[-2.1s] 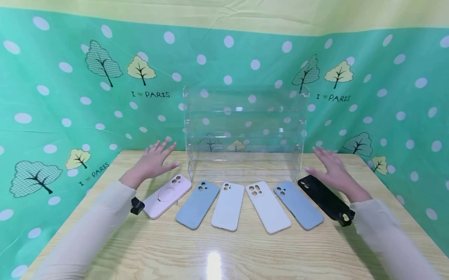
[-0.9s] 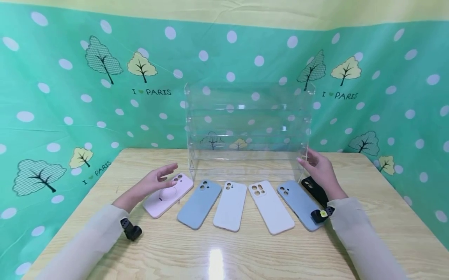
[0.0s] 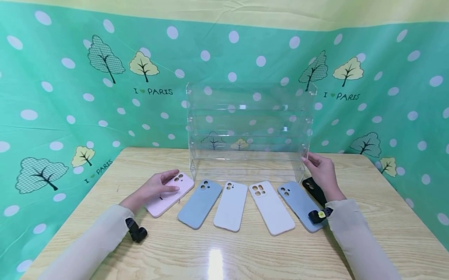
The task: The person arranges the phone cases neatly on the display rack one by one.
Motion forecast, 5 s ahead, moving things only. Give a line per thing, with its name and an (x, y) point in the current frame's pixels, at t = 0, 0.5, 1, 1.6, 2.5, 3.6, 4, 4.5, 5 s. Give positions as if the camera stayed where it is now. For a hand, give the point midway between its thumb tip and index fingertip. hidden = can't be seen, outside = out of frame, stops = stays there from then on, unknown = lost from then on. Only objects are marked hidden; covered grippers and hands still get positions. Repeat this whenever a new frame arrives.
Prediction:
pink phone case with ring stand: (170, 194) (171, 195) (171, 195) (165, 196) (173, 157) (244, 83) (259, 60) (262, 53) (269, 62)
left hand: (174, 180) (176, 183) (177, 181) (167, 175) (168, 132) (235, 51) (245, 29) (241, 31) (253, 39)

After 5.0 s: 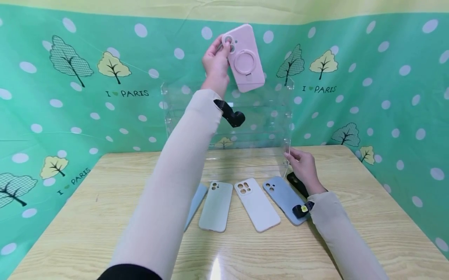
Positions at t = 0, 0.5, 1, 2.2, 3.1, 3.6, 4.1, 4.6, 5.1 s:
pink phone case with ring stand: (244, 58) (255, 75) stops
gray-blue phone case: (195, 204) (195, 204) (195, 204) (195, 204) (195, 204) (195, 204) (195, 204) (186, 209) (181, 211)
left hand: (226, 34) (245, 48) (243, 53) (201, 132) (184, 191) (186, 192) (189, 194) (192, 195) (181, 186)

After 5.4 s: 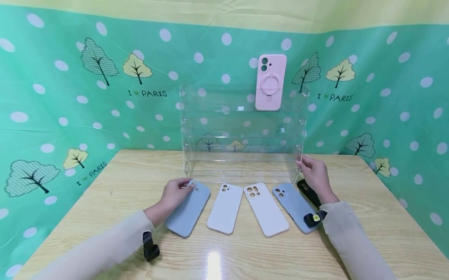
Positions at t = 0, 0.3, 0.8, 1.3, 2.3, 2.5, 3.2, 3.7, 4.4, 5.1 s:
gray-blue phone case: (188, 208) (184, 197) (187, 157) (194, 96) (208, 59) (212, 69) (216, 82) stops
left hand: (188, 183) (185, 171) (179, 129) (178, 68) (190, 32) (197, 42) (205, 55) (193, 56) (213, 131) (222, 186)

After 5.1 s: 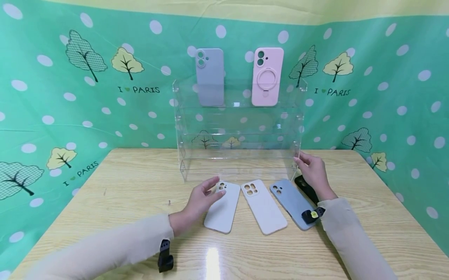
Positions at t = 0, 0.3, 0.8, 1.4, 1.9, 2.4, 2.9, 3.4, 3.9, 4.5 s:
white phone case with small camera cutout: (222, 207) (222, 207) (223, 207) (223, 206) (220, 206) (218, 205) (219, 203) (218, 203) (214, 200) (206, 183)
left hand: (218, 185) (222, 190) (224, 194) (225, 197) (221, 198) (219, 200) (218, 198) (217, 199) (214, 187) (203, 163)

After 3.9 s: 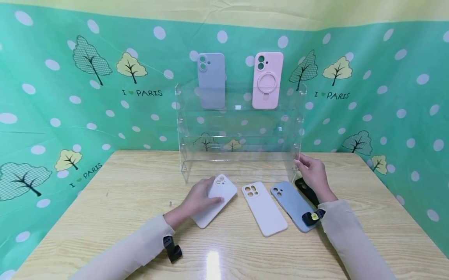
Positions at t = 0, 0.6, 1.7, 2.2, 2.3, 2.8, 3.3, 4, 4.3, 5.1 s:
white phone case with small camera cutout: (215, 201) (207, 184) (210, 82) (212, 97) (212, 98) (210, 107) (210, 110) stops
left hand: (215, 188) (204, 165) (193, 64) (197, 79) (197, 82) (195, 95) (195, 98) (192, 100) (181, 110) (174, 146)
right hand: (294, 157) (294, 157) (294, 157) (295, 157) (294, 157) (294, 157) (294, 157) (295, 157) (295, 157) (305, 168)

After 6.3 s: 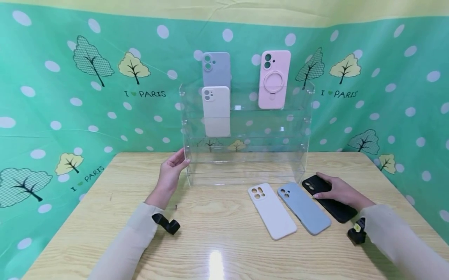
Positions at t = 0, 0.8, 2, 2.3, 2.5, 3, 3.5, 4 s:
black phone case: (330, 199) (326, 196) (338, 167) (336, 143) (325, 126) (305, 96) (293, 86) (281, 95)
right hand: (314, 185) (315, 179) (337, 142) (340, 116) (332, 99) (316, 70) (307, 65) (294, 74)

